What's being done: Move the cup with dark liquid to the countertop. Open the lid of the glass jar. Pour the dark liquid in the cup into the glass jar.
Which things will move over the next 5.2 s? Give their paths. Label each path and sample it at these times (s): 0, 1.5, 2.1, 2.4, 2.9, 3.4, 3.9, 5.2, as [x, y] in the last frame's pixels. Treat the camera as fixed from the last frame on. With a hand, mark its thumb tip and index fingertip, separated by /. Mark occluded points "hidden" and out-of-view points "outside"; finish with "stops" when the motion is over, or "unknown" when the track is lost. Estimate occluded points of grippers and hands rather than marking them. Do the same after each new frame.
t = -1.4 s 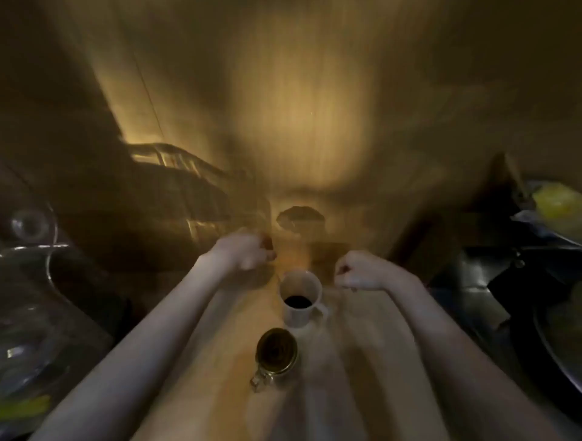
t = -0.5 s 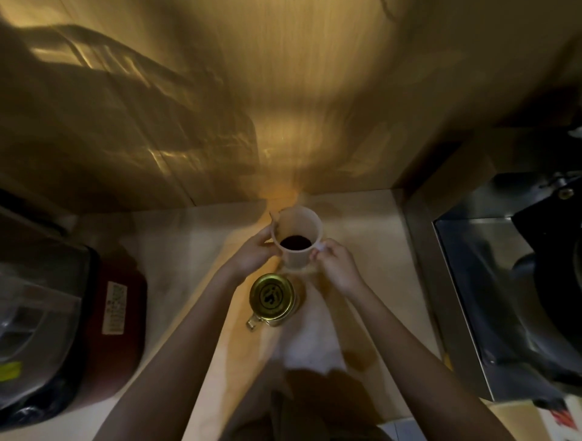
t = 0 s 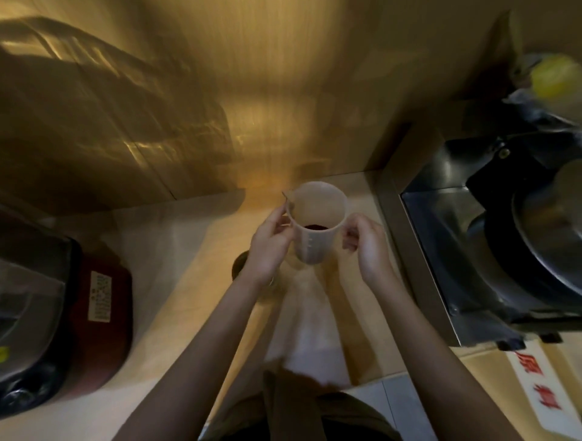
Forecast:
translucent plastic measuring cup: [316, 221] hidden [335, 298] stops
gold metal jar lid: [243, 266] [243, 266] [249, 268] [275, 240] [286, 244] [285, 252] [285, 253] [287, 258]
left hand: [301, 223]/[295, 198] [253, 310]/[225, 288] [270, 297]/[234, 267] [271, 298]/[235, 268] [271, 299]/[235, 264] [270, 296]/[235, 263] [272, 299]/[239, 265] [334, 322]/[324, 278]
right hand: [348, 223]/[345, 233] [276, 286]/[277, 250] [235, 284]/[241, 242] [262, 244]/[264, 228] [288, 260]/[280, 227] [292, 271]/[276, 228] [290, 264]/[280, 229] [366, 311]/[356, 325]

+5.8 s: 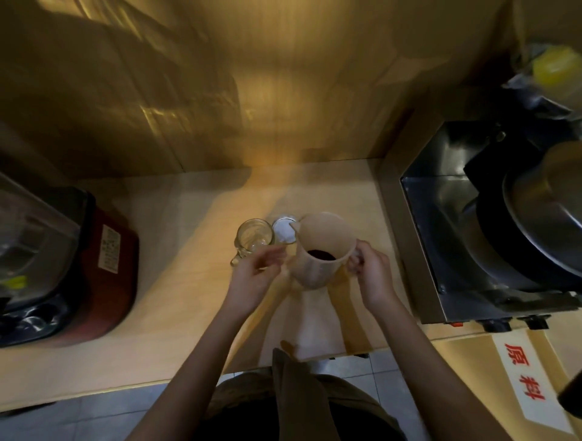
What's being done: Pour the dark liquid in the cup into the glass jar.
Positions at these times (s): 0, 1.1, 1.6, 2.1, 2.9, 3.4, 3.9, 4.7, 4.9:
translucent plastic measuring cup: [321, 248] [320, 241] [333, 183] [311, 133] [303, 109] [300, 82] [291, 77] [286, 63] [281, 61]
glass jar with handle: [255, 242] [257, 239] [255, 215] [250, 204] [257, 191] [262, 176] [261, 167] [260, 159] [260, 160]
left hand: [278, 263]/[287, 247] [232, 233]/[245, 257] [226, 187]/[232, 220] [215, 155]/[215, 209] [207, 149]/[220, 200] [215, 132]/[227, 180] [215, 128]/[226, 169] [212, 123]/[224, 161] [212, 123]/[223, 162]
right hand: [352, 242]/[354, 259] [347, 228]/[344, 242] [361, 135]/[366, 178] [316, 75]/[350, 109] [290, 34]/[327, 73] [287, 9]/[319, 49] outside/[300, 38] outside/[293, 18] outside/[287, 22]

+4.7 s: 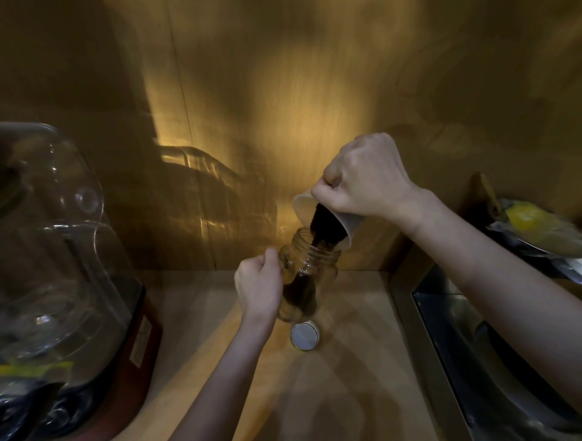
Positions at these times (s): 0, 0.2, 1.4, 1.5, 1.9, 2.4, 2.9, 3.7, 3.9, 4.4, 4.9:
translucent plastic measuring cup: [331, 216] [328, 216] [326, 209] [326, 210] [326, 209] [326, 203] [325, 195] [331, 177] [331, 174] [329, 171] [332, 216]
right hand: [321, 176]/[338, 194] [318, 175]/[334, 196] [319, 170]/[339, 190] [319, 171]/[340, 189] [318, 172]/[337, 192] [313, 175]/[335, 195] [311, 178]/[332, 193] [313, 179]/[333, 197] [314, 179]/[335, 195] [308, 185]/[331, 202] [332, 181]/[349, 209]

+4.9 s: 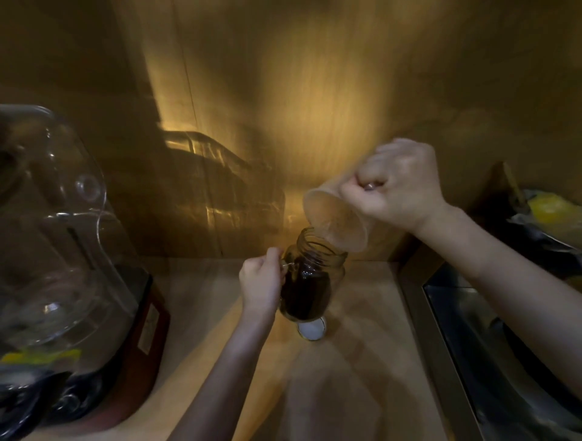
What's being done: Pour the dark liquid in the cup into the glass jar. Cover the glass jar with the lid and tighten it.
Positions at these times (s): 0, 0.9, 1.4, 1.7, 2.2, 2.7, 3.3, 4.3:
translucent plastic measuring cup: [346, 207] [296, 265] [289, 270] stops
glass jar with handle: [311, 277] [268, 320] [277, 335] [278, 338] [280, 338] [279, 337] [272, 340] [270, 340]
gold metal jar lid: [312, 328] [312, 328] [312, 328] [311, 325] [316, 322] [307, 322] [276, 332] [274, 327]
left hand: [278, 246]/[286, 278] [239, 324]/[246, 323] [250, 329]/[257, 338] [253, 330]/[261, 339] [245, 321]/[252, 331] [286, 356]/[269, 314] stops
right hand: [347, 170]/[364, 201] [317, 264]/[316, 270] [318, 284]/[317, 286] [299, 339]/[315, 309] [304, 339]/[319, 297] [301, 348]/[297, 286] [274, 355]/[262, 312] [258, 341]/[272, 308]

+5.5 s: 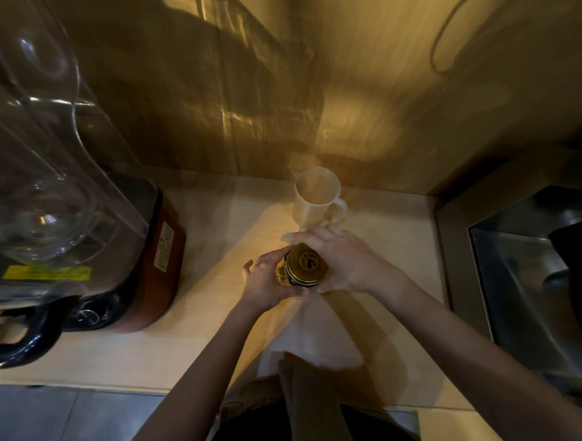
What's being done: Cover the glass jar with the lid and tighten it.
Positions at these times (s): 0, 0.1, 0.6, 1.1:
left hand: [310, 290]/[291, 242] [310, 290]/[290, 242] [314, 290]/[296, 245] [294, 214]/[291, 208]
right hand: [307, 289]/[293, 234] [306, 289]/[285, 234] [298, 287]/[303, 235] [371, 187]/[362, 181]

